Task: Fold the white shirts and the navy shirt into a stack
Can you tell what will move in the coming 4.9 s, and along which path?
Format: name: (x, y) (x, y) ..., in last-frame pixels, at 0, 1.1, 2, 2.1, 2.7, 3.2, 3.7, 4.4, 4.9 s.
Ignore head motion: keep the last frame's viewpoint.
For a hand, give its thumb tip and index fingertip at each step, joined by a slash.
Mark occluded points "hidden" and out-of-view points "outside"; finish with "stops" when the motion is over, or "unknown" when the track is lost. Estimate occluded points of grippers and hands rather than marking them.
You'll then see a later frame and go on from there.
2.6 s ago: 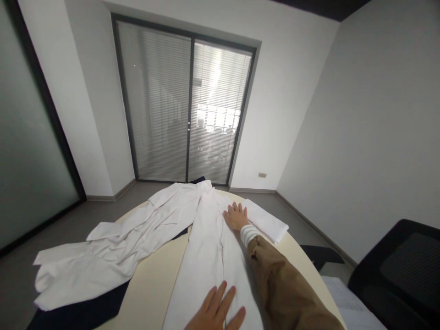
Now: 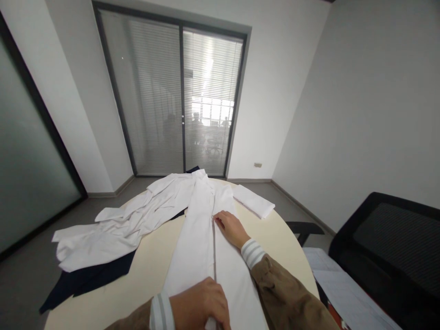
white shirt: (210, 252) (209, 246) (210, 241) (210, 240) (211, 234) (210, 233) (209, 257) (208, 265) (211, 261)
left hand: outside (217, 291)/(224, 268) (192, 210)/(194, 204) (192, 208)/(194, 202) (194, 200)/(196, 196) (195, 193)/(192, 188) (190, 213)/(194, 208) (184, 227)/(180, 219) (193, 211)/(189, 201)
right hand: (218, 222)/(214, 223) (212, 240)/(210, 219) (228, 211)/(227, 204) (231, 208)/(231, 201) (229, 202)/(227, 196) (227, 189)/(230, 181) (235, 227)/(228, 202) (235, 226)/(234, 225) (233, 208)/(235, 206)

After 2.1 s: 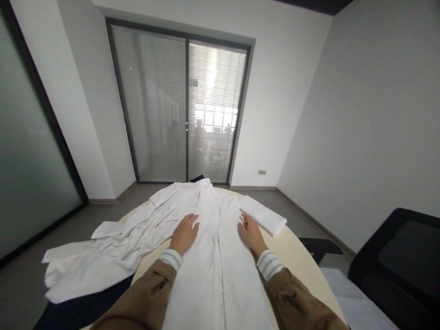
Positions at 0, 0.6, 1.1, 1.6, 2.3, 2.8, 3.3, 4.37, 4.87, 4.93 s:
white shirt: (217, 261) (217, 254) (218, 256) (220, 294) (217, 297) (219, 290) (221, 299) (221, 292) stops
left hand: (197, 223)/(198, 217) (199, 214)/(201, 209) (201, 207)/(197, 202) (197, 236)/(201, 228) (188, 249)/(184, 237) (198, 229)/(194, 216) (196, 234)/(198, 232) (196, 232)/(188, 222) stops
right hand: (240, 223)/(239, 215) (236, 215)/(234, 209) (236, 204)/(239, 194) (251, 256)/(239, 222) (246, 248)/(245, 245) (243, 225)/(243, 222) (240, 234)/(238, 227) (243, 237)/(242, 221) (240, 240)/(237, 226) (239, 237)/(239, 223)

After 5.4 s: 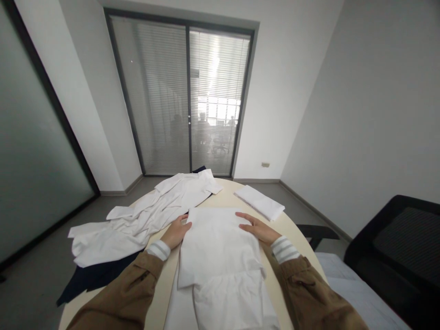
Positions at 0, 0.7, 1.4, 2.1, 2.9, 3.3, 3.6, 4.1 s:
left hand: (193, 223)/(190, 217) (196, 227)/(190, 213) (191, 247)/(195, 221) (198, 238)/(193, 219) (192, 213)/(195, 210) (197, 213)/(196, 209) (200, 215)/(199, 209) (197, 212)/(194, 210)
right hand: (240, 226)/(235, 213) (244, 221)/(249, 207) (246, 242)/(238, 224) (245, 223)/(243, 211) (249, 214)/(247, 210) unknown

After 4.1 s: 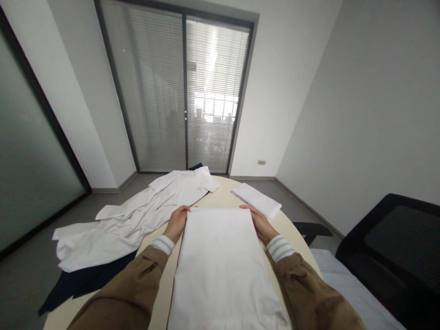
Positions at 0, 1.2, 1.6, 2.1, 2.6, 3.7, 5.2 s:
white shirt: (221, 268) (221, 262) (223, 261) (222, 257) (221, 255) (222, 244) (221, 241)
left hand: (194, 211)/(190, 209) (199, 215)/(192, 204) (199, 219)/(193, 207) (201, 227)/(203, 218) (208, 300)/(217, 257) (199, 246)/(204, 230) (197, 230)/(201, 223)
right hand: (244, 211)/(241, 207) (241, 213)/(246, 200) (241, 213)/(245, 197) (239, 217)/(238, 207) (239, 244)/(234, 230) (250, 283)/(235, 248) (243, 234)/(237, 225)

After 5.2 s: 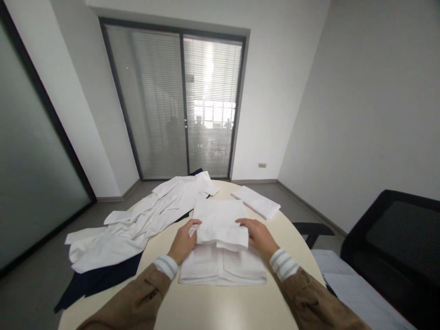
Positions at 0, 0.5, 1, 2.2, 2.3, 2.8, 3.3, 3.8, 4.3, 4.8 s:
left hand: (198, 231)/(202, 224) (201, 226)/(202, 220) (205, 243)/(205, 219) (201, 242)/(202, 239) (200, 243)/(202, 243) (200, 259)/(204, 254) (207, 277)/(201, 268) (210, 277)/(208, 262) (204, 258)/(209, 254) (204, 274)/(207, 268)
right hand: (242, 233)/(235, 225) (238, 236)/(232, 228) (240, 237)/(235, 231) (244, 240)/(242, 236) (245, 241)/(242, 237) (242, 268)/(238, 256) (241, 272)/(239, 267) (233, 281)/(228, 267) (234, 268)/(226, 248) (232, 278)/(230, 271)

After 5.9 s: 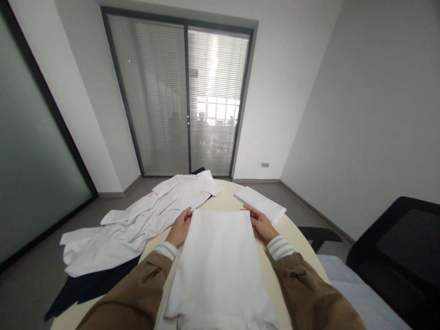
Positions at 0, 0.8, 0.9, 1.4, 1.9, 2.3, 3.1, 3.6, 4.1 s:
left hand: (192, 217)/(193, 208) (196, 215)/(195, 209) (195, 215)/(194, 209) (192, 208)/(193, 209) (204, 219)/(199, 203) (222, 259)/(221, 233) outside/(249, 294) (228, 327)/(245, 292) (235, 304)/(241, 265)
right hand: (246, 217)/(243, 208) (245, 220)/(245, 217) (245, 220)/(246, 218) (244, 213)/(241, 209) (240, 216)/(238, 211) (221, 237)/(217, 223) (229, 225)/(231, 214) (243, 218)/(245, 210) unknown

